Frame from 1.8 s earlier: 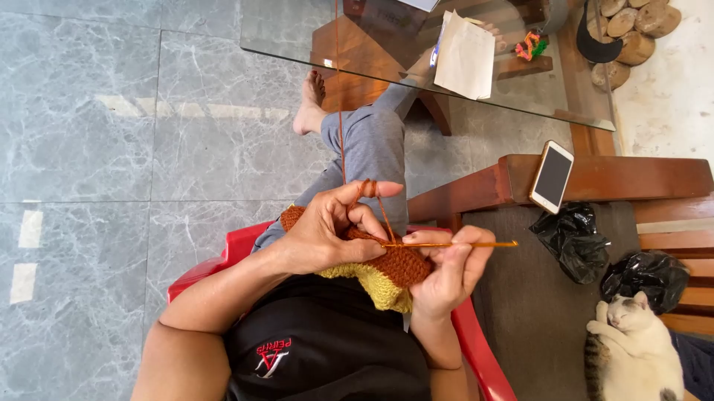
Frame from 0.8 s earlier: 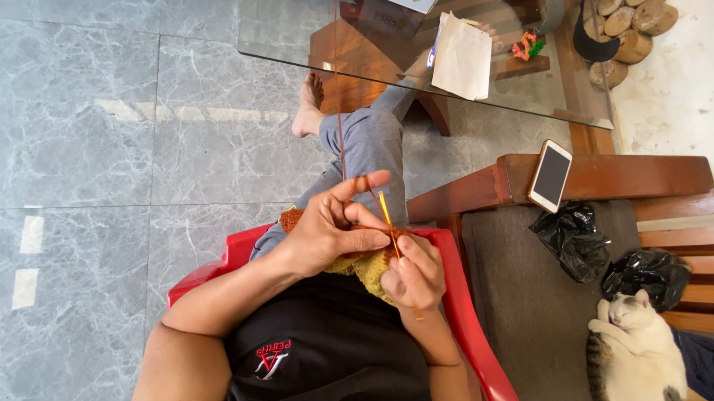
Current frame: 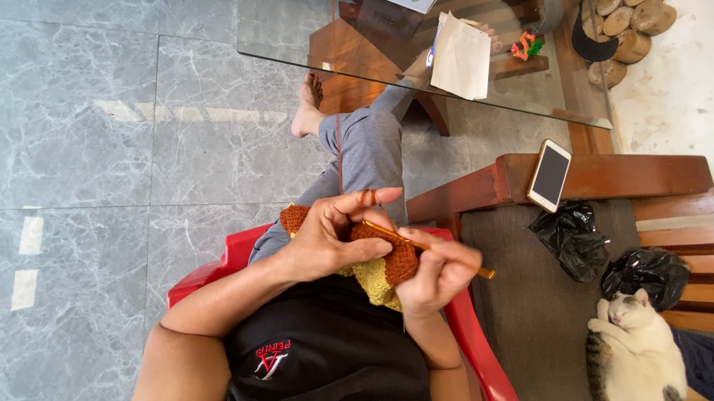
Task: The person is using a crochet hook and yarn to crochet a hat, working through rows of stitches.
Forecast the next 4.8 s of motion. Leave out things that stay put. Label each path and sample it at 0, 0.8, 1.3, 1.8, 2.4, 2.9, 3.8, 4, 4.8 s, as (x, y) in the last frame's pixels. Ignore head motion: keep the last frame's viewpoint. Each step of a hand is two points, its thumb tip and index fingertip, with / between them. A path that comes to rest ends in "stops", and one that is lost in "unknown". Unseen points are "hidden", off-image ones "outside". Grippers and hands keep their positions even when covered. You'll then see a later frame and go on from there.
orange metal crochet hook: (427, 247) (399, 252) (449, 257) (430, 248) (426, 256) (446, 250) (441, 235) (438, 244) (403, 257)
left hand: (390, 251)/(399, 194) (395, 258)/(376, 161) (379, 242)/(386, 195) (392, 251)/(386, 174) (386, 250)/(396, 194) (379, 239)/(388, 199) (347, 228)/(342, 253) (384, 274)/(380, 159) (393, 245)/(365, 161)
right hand: (436, 251)/(439, 249) (395, 255)/(397, 258) (469, 261)/(463, 256) (435, 248)/(443, 247) (432, 262)/(436, 261) (465, 257)/(458, 249) (459, 232)/(454, 231) (447, 244)/(450, 243) (405, 266)/(409, 256)

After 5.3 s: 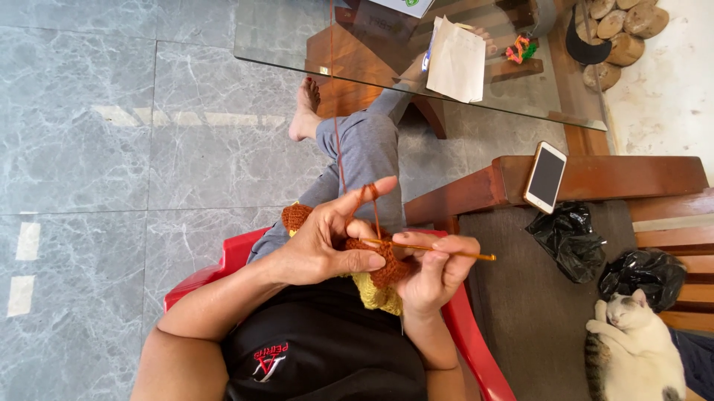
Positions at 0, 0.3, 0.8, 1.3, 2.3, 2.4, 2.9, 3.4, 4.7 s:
orange metal crochet hook: (428, 248) (430, 270) (434, 259) (437, 252) (447, 248) (447, 243) (434, 252) (406, 254) (441, 250)
brown and yellow crocheted hat with its yarn: (374, 273) (373, 276) (374, 279) (373, 276) (375, 273) (375, 273) (373, 268) (362, 259) (374, 270)
left hand: (384, 271)/(391, 182) (383, 276)/(401, 201) (380, 281)/(396, 190) (382, 276)/(395, 184) (380, 268)/(394, 180) (379, 266)/(393, 182) (389, 262)/(379, 152) (394, 252)/(361, 172) (381, 259)/(381, 167)
right hand: (447, 254)/(441, 247) (445, 276)/(446, 268) (450, 262)/(447, 257) (453, 259)/(453, 253) (464, 248)/(460, 245) (465, 244)/(459, 241) (441, 254)/(449, 252) (404, 262)/(418, 265) (472, 257)/(466, 252)

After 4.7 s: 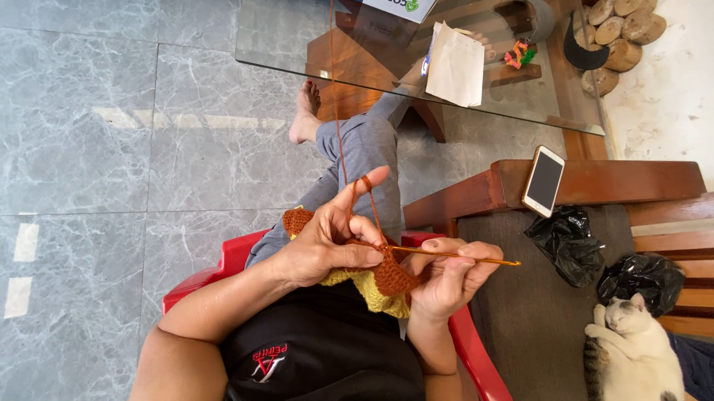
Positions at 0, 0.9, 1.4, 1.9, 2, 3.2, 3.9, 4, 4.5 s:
orange metal crochet hook: (441, 254) (380, 168) (437, 205) (443, 187) (451, 189) (477, 212) (477, 204) stops
brown and yellow crocheted hat with its yarn: (374, 274) (340, 223) (356, 183) (341, 195) (339, 192) (360, 205) (364, 203) (361, 202) (356, 206)
left hand: (381, 263)/(382, 172) (329, 180)/(330, 167) (394, 202)/(392, 192) (414, 199)/(404, 137) (403, 198)/(381, 122) (450, 210)/(422, 134) (443, 213)/(418, 138) (437, 209)/(413, 135) (428, 213)/(419, 148)
right hand: (472, 261)/(465, 257) (362, 164)/(366, 165) (450, 219)/(443, 216) (430, 182)/(425, 184) (447, 184)/(437, 187) (474, 218)/(474, 207) (480, 205)/(467, 198) (484, 201)/(467, 198) (489, 198)/(474, 200)

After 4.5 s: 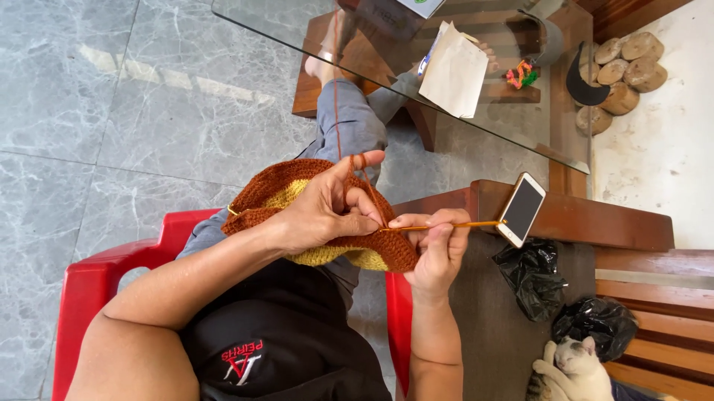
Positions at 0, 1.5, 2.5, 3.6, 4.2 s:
orange metal crochet hook: (444, 226) (415, 234) (402, 226) (443, 227) (443, 230)
brown and yellow crocheted hat with its yarn: (299, 206) (292, 208) (295, 211) (304, 217) (314, 215)
left hand: (380, 231)/(385, 152) (388, 219)/(379, 153) (395, 240)/(394, 169) (380, 233)/(395, 210) (373, 273)/(406, 169)
right hand: (453, 225)/(437, 223) (412, 241)/(408, 225) (400, 244)/(404, 234) (460, 226)/(441, 225) (468, 232)/(450, 230)

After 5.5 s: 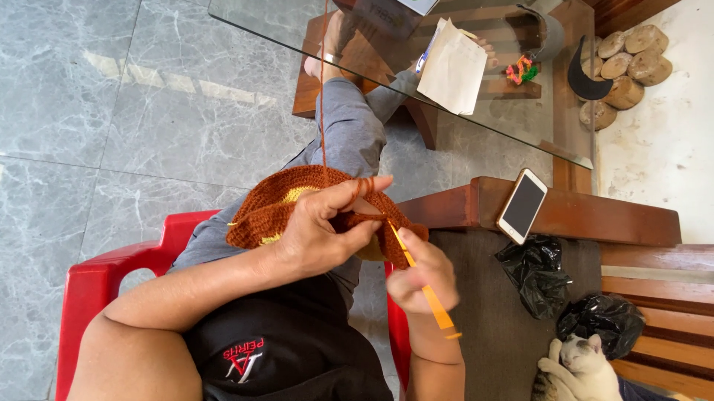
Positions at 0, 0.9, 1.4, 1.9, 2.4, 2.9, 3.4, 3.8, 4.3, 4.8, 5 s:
orange metal crochet hook: (422, 278) (433, 244) (445, 240) (405, 225) (453, 250) (410, 242) (452, 263) (451, 275) (453, 269) (455, 277) (454, 276)
left hand: (376, 224)/(390, 179) (381, 240)/(393, 213) (389, 252)/(365, 135) (394, 240)/(371, 145) (394, 233)/(384, 141) (397, 251)/(387, 155) (376, 238)/(398, 171) (379, 225)/(392, 158) (380, 234)/(385, 156) (395, 254)/(398, 161) (388, 246)/(394, 163)
right hand: (414, 257)/(408, 253) (441, 250)/(433, 242) (458, 243)/(453, 235) (404, 232)/(404, 235) (471, 259)/(462, 251) (405, 254)/(410, 249) (462, 272)/(458, 266) (455, 285)/(455, 278) (455, 279)/(455, 270) (458, 285)/(460, 279) (457, 285)/(459, 278)

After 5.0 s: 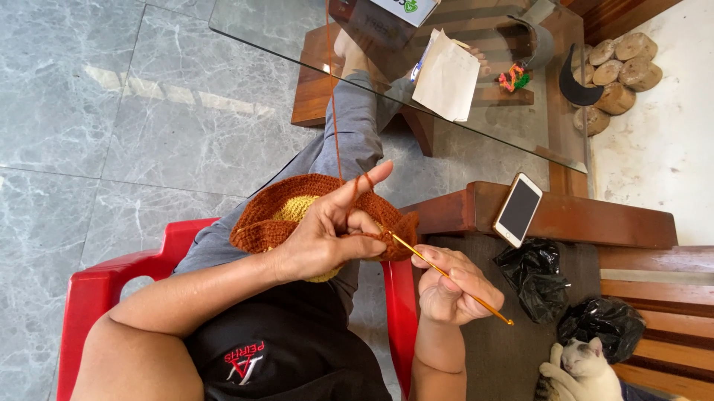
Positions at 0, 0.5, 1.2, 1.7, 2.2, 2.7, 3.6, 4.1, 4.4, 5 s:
orange metal crochet hook: (448, 276) (425, 253) (450, 259) (441, 236) (449, 237) (451, 241) (432, 239) (438, 244) (393, 264) (435, 252)
left hand: (383, 248)/(388, 167) (393, 247)/(389, 170) (387, 242)/(381, 157) (387, 247)/(379, 160) (386, 247)/(384, 155) (377, 232)/(384, 168) (374, 238)/(384, 176) (369, 228)/(379, 181) (372, 229)/(374, 172) (381, 240)/(390, 200)
right hand: (451, 286)/(454, 279) (430, 262)/(429, 257) (458, 266)/(457, 262) (461, 242)/(455, 237) (465, 241)/(461, 235) (475, 245)/(470, 239) (434, 239)/(431, 240) (456, 243)/(450, 245) (391, 262)/(389, 266) (449, 262)/(444, 251)

